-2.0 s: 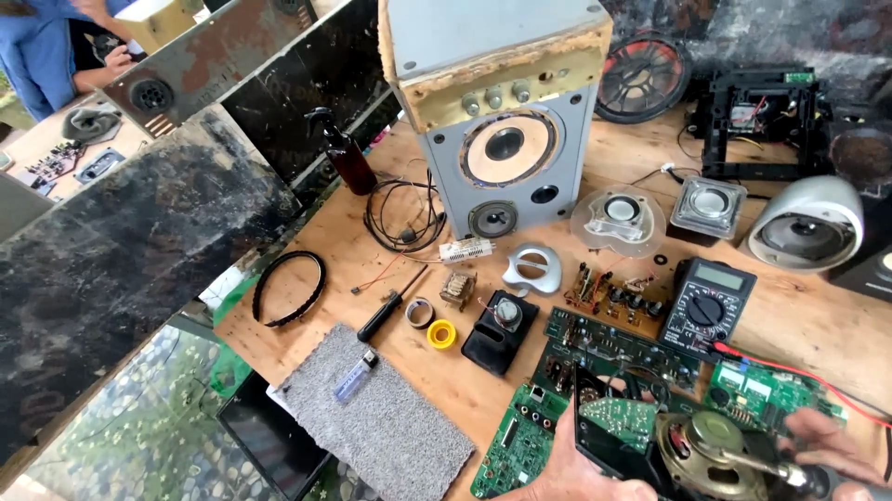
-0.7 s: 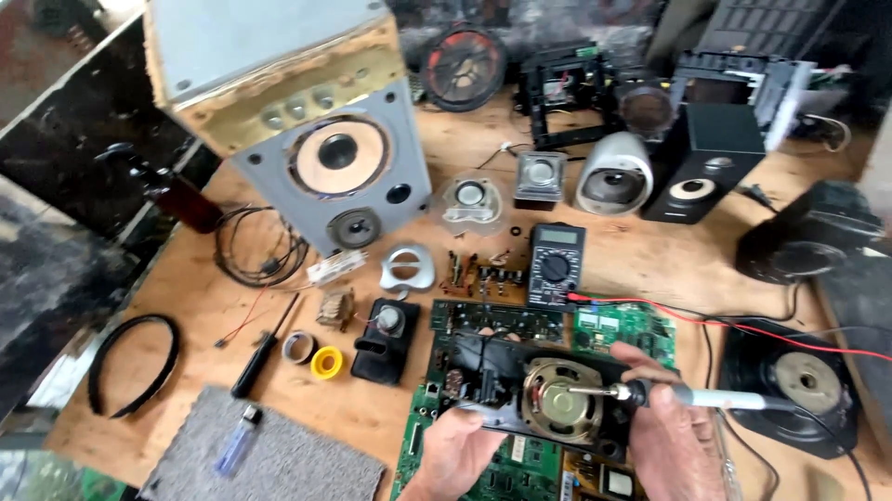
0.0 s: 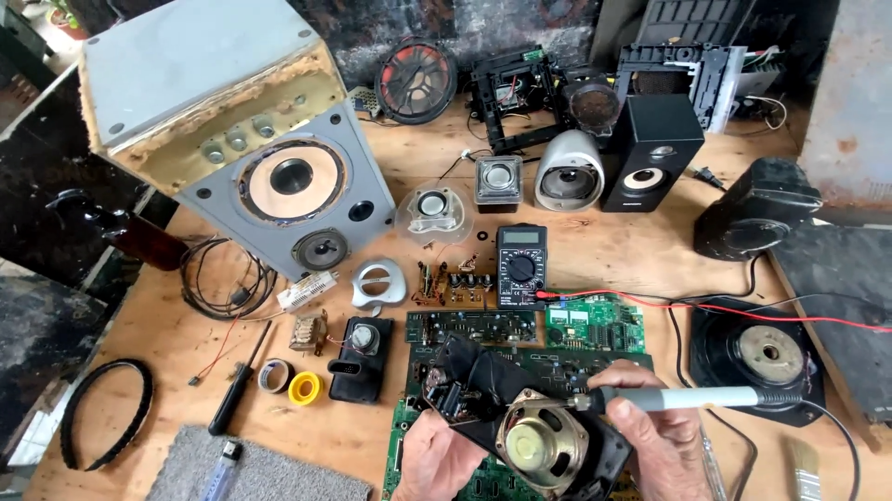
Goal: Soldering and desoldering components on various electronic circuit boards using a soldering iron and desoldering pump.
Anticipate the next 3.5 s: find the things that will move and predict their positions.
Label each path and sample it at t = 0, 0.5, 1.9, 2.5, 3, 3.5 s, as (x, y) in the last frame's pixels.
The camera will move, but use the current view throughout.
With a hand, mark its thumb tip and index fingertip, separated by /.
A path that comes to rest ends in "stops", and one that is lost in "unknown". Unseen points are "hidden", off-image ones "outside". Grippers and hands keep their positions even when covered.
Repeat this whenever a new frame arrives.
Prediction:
black speaker panel with driver and small circuit board: (523, 422) (521, 429) (527, 448) (522, 445) (514, 446) (511, 438)
white and grey soldering iron: (651, 399) (651, 389) (671, 398) (657, 437) (653, 420) (617, 454)
left hand: (455, 402)/(483, 369) (458, 407)/(475, 389) (457, 418)/(461, 411) (473, 410)/(486, 385) (469, 402)/(489, 377) (476, 401)/(492, 373)
right hand: (615, 402)/(598, 387) (598, 393)/(591, 376) (613, 400)/(609, 385) (583, 426)/(585, 411) (582, 418)/(580, 404) (544, 459)/(550, 424)

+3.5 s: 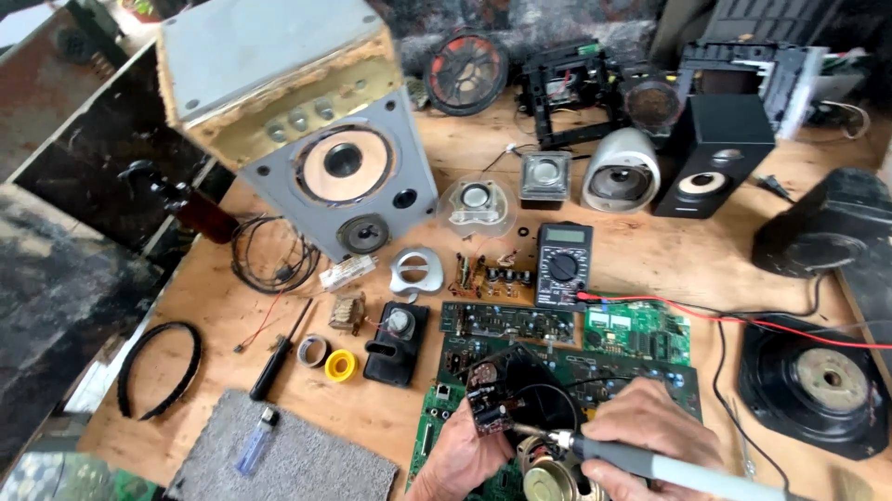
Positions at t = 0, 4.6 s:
black speaker panel with driver and small circuit board: (538, 438) (553, 400)
left hand: (504, 398)/(523, 372) (515, 381)/(536, 363)

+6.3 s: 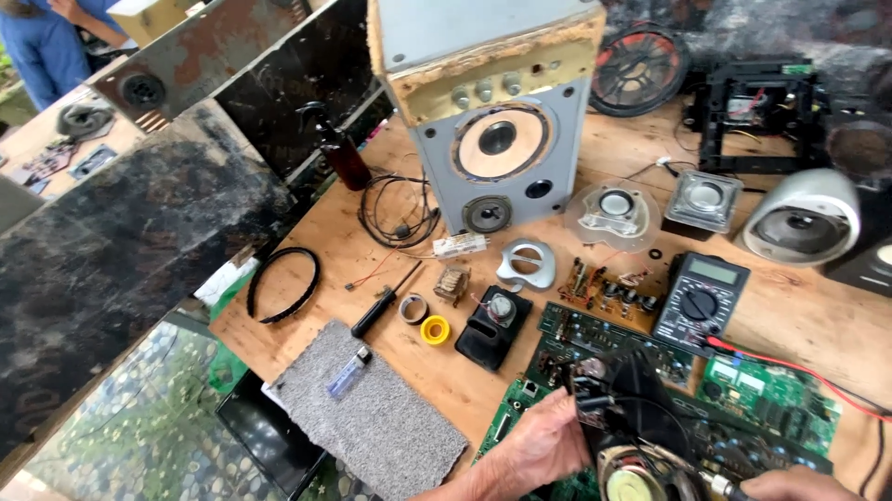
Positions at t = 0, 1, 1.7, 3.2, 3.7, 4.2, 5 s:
black speaker panel with driver and small circuit board: (633, 443) (616, 462) (598, 469) (627, 452) stops
white and grey soldering iron: (736, 491) outside outside hidden hidden hidden outside
left hand: (598, 395)/(618, 394) (587, 409)/(607, 389) (567, 415)/(588, 401) (598, 420)/(617, 411) (597, 420)/(626, 404) (603, 408)/(632, 396) (594, 404)/(618, 396)
right hand: outside/(750, 484) outside/(698, 462) outside/(681, 467) unknown

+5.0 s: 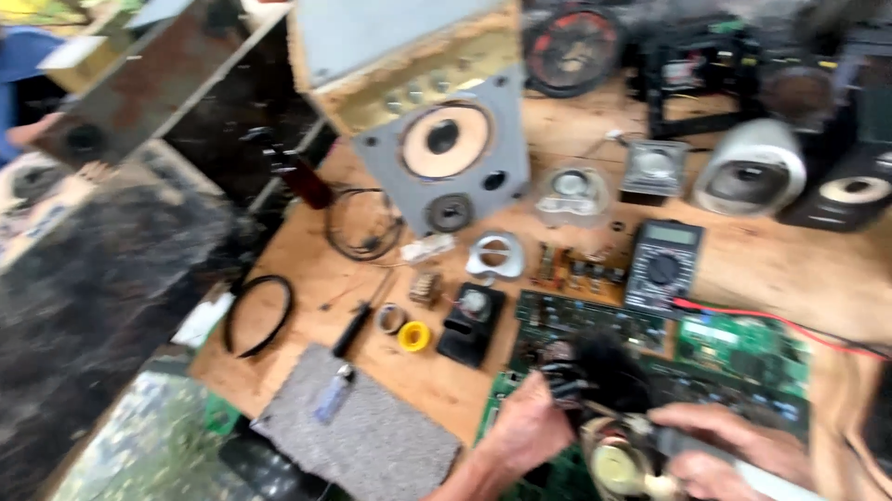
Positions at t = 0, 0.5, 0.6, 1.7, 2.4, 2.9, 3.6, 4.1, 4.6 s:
black speaker panel with driver and small circuit board: (610, 422) (594, 409) (592, 413) (592, 442) (606, 428) (612, 395) (608, 403) (653, 401) (643, 395)
white and grey soldering iron: (732, 466) (730, 464) (739, 468) (737, 456) (748, 415) (724, 393) (762, 382) outside outside
left hand: (568, 380)/(591, 368) (550, 366)/(574, 350) (543, 369)/(569, 355) (560, 391)/(575, 367) (579, 371)/(599, 357) (592, 343)/(600, 330) (564, 356)/(565, 358) (620, 344)/(642, 326) (612, 334)/(638, 322)
right hand: (684, 461)/(658, 412) (659, 457)/(652, 410) (665, 459)/(657, 413) (663, 450)/(651, 417) (664, 411)/(659, 383) (662, 387)/(651, 357) (687, 382)/(674, 357) (799, 387)/(774, 363) (869, 445)/(809, 401)

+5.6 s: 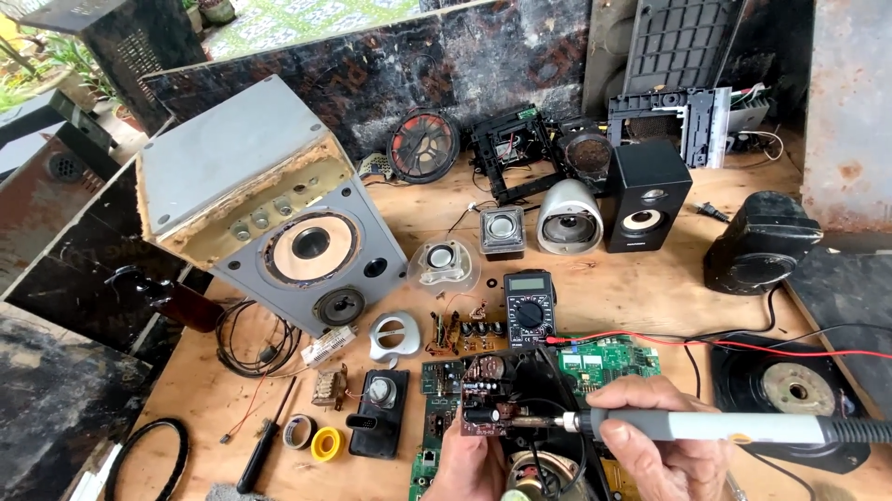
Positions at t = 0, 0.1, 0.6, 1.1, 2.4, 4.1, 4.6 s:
white and grey soldering iron: (679, 426) (678, 426) (679, 453) (660, 497) (626, 490) (658, 479) (648, 481)
right hand: (614, 423)/(600, 396) (616, 423)/(599, 397) (616, 444)/(602, 414) (574, 471)/(578, 435) (592, 480)/(588, 461) (596, 461)/(595, 430) (585, 466)/(580, 439)

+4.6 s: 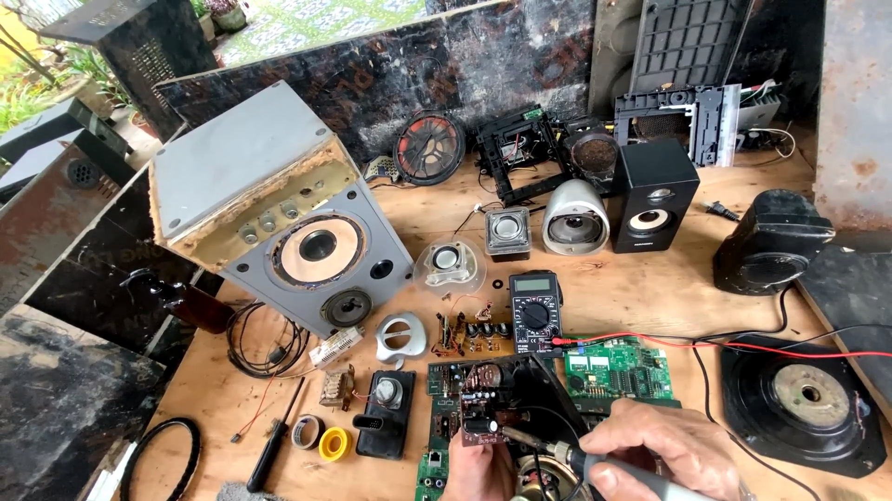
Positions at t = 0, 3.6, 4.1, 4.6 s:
black speaker panel with driver and small circuit board: (537, 452) (549, 420) (537, 399) (510, 387)
left hand: (487, 418)/(496, 399) (504, 369)/(517, 357) (460, 360)/(477, 363) (421, 368)/(441, 344)

